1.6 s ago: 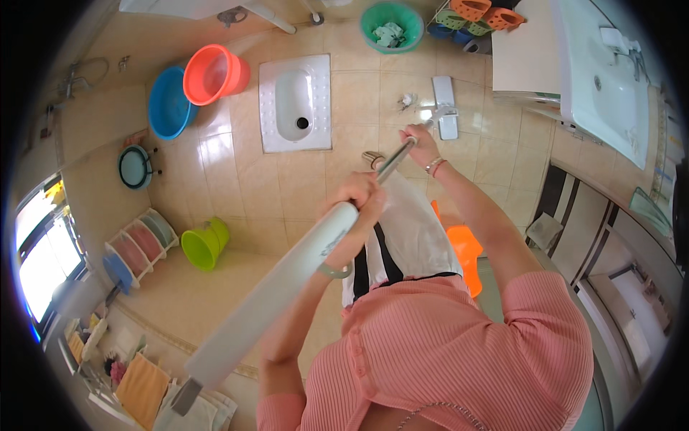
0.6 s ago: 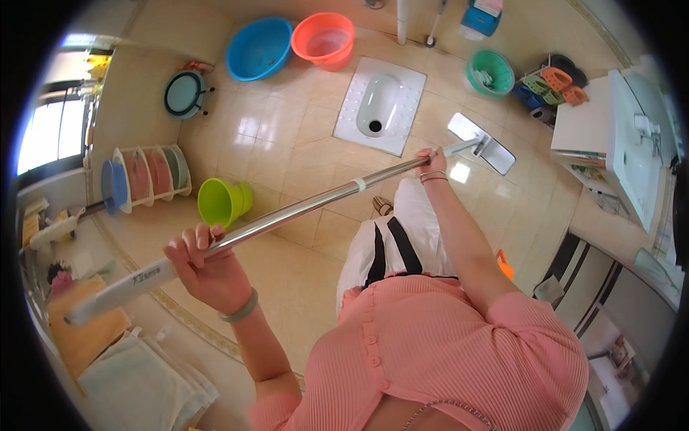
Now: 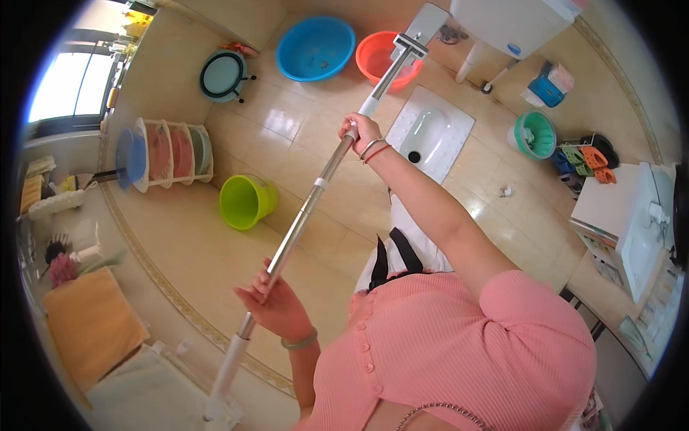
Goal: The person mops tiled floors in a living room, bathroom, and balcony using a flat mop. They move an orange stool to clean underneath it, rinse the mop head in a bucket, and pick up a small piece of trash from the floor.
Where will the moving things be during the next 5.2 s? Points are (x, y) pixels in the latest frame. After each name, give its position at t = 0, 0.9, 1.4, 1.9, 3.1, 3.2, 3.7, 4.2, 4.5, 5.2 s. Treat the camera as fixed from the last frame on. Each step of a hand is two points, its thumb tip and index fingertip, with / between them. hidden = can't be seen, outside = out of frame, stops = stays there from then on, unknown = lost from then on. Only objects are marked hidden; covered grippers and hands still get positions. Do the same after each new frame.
flat mop with silver and white handle: (321, 183) (248, 103) (284, 72) (310, 41) (341, 19) (341, 20) (336, 32) (327, 24) (327, 18) (340, 32)
left hand: (236, 293)/(263, 297) (108, 173)/(130, 184) (226, 57)/(225, 67) (298, 14)/(290, 28) outside outside outside outside outside outside
right hand: (345, 116)/(348, 121) (268, 105)/(266, 110) (319, 69)/(317, 73) (330, 46)/(331, 49) (348, 33)/(349, 33) (348, 34)/(348, 35) (358, 55)/(358, 57) (347, 42)/(347, 44) (343, 34)/(339, 33) (364, 55)/(365, 56)

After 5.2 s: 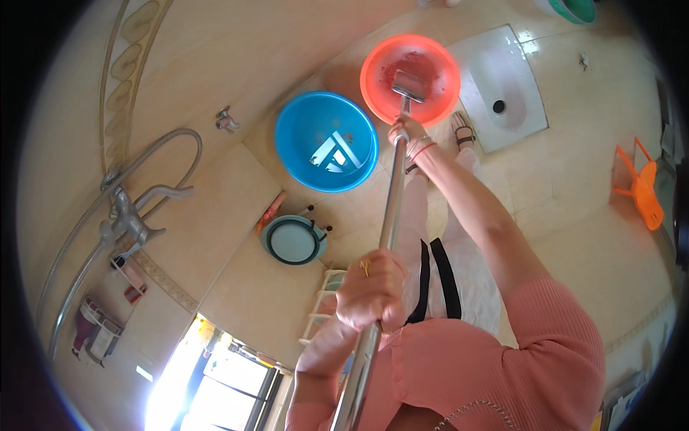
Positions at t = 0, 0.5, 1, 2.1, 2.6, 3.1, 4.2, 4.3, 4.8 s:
flat mop with silver and white handle: (396, 183) (381, 224) (390, 185) (385, 195) (392, 191) (362, 233) (331, 272) (333, 272) (350, 269)
left hand: (402, 288)/(382, 305) (381, 291)/(374, 300) (401, 297)/(381, 312) (386, 283)/(370, 302) (391, 285)/(374, 305) (359, 278)/(357, 294) (238, 422)/(248, 420) (242, 420)/(251, 417) (253, 421)/(265, 420)
right hand: (394, 114)/(398, 116) (378, 164)/(375, 171) (391, 116)/(391, 117) (384, 139)/(382, 141) (393, 119)/(396, 121) (361, 177)/(361, 180) (359, 161)/(357, 165) (363, 159)/(360, 161) (367, 163)/(366, 166)

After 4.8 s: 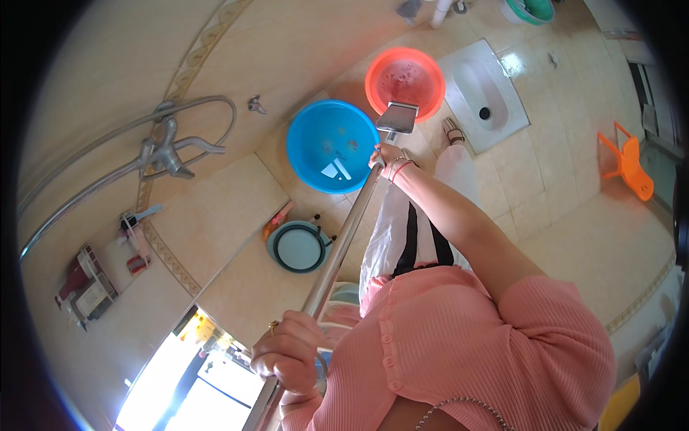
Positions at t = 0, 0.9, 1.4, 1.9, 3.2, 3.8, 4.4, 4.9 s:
flat mop with silver and white handle: (364, 197) (346, 208) (343, 205) (348, 202) (544, 166) (570, 147) (654, 143) hidden
left hand: (254, 339)/(268, 347) (276, 371)/(290, 379) (279, 358)/(281, 371) (244, 406)/(253, 404) (580, 185)/(572, 194) (616, 170)/(614, 171) unknown
right hand: (372, 142)/(372, 144) (363, 144)/(363, 145) (363, 140)/(363, 140) (371, 129)/(372, 133) (534, 129)/(533, 134) (555, 133)/(550, 132) (628, 113)/(628, 117) (653, 97)/(653, 104)

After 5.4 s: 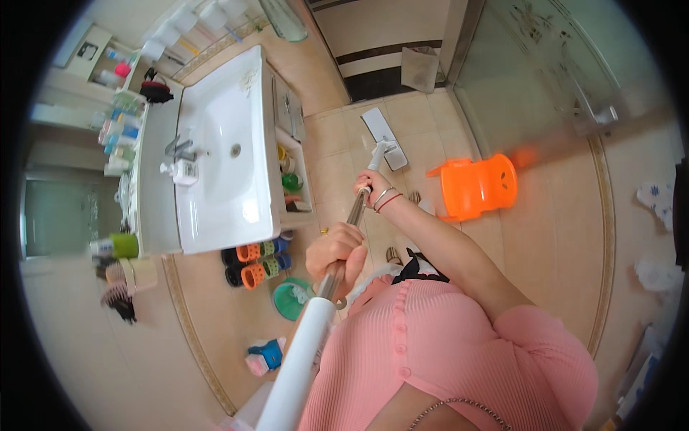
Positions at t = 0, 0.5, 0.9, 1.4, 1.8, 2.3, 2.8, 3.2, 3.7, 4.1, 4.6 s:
flat mop with silver and white handle: (357, 207) (352, 81) (351, 26) outside outside outside outside outside (184, 11) (169, 20) (160, 23)
left hand: (363, 245)/(353, 257) (352, 42)/(346, 61) outside outside outside outside outside outside outside (160, 9)/(160, 10) (153, 13)/(151, 15)
right hand: (355, 173)/(366, 179) (349, 88)/(357, 90) (346, 42)/(354, 44) (333, 10)/(340, 10) outside outside outside (224, 6)/(225, 3) (191, 26)/(192, 25) (176, 31)/(177, 30) (168, 32)/(169, 31)

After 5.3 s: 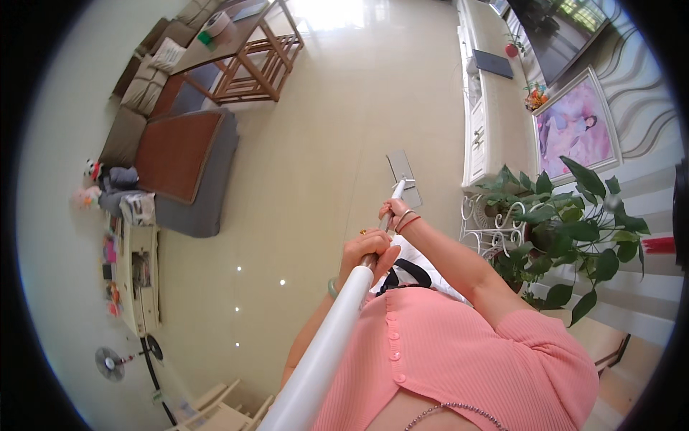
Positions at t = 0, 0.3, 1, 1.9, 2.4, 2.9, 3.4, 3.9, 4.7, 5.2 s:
flat mop with silver and white handle: (385, 223) (366, 137) (330, 31) outside outside outside outside outside outside outside
left hand: (395, 245)/(378, 258) (359, 121)/(343, 131) outside/(311, 4) outside outside outside outside outside outside outside
right hand: (381, 200)/(386, 202) (369, 142)/(373, 141) (342, 52)/(342, 52) outside outside outside outside outside outside outside

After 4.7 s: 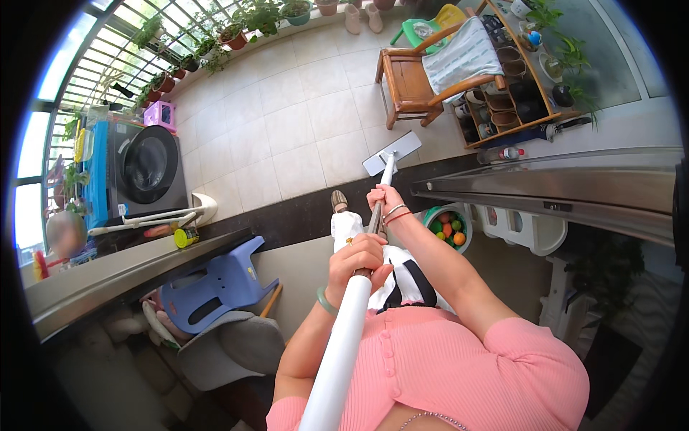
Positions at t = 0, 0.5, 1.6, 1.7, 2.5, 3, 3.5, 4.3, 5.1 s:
flat mop with silver and white handle: (376, 218) (353, 170) (423, 122) (417, 122) (273, 154) (284, 140) (295, 114) (350, 9) outside
wooden armchair with striped towel: (433, 73) (433, 73) (433, 73) (433, 73) (433, 73) (433, 73) (433, 73) (437, 77) (443, 64)
left hand: (394, 264)/(377, 270) (348, 170)/(330, 175) (421, 96)/(420, 105) (412, 98)/(412, 107) (213, 151)/(211, 168) (227, 150)/(228, 164) (241, 111)/(246, 124) outside outside
right hand: (375, 183)/(383, 190) (368, 158)/(370, 164) (430, 122)/(433, 124) (427, 124)/(429, 126) (287, 162)/(284, 165) (296, 148)/(295, 151) (304, 125)/(302, 128) (450, 106)/(452, 107) (455, 89)/(456, 90)

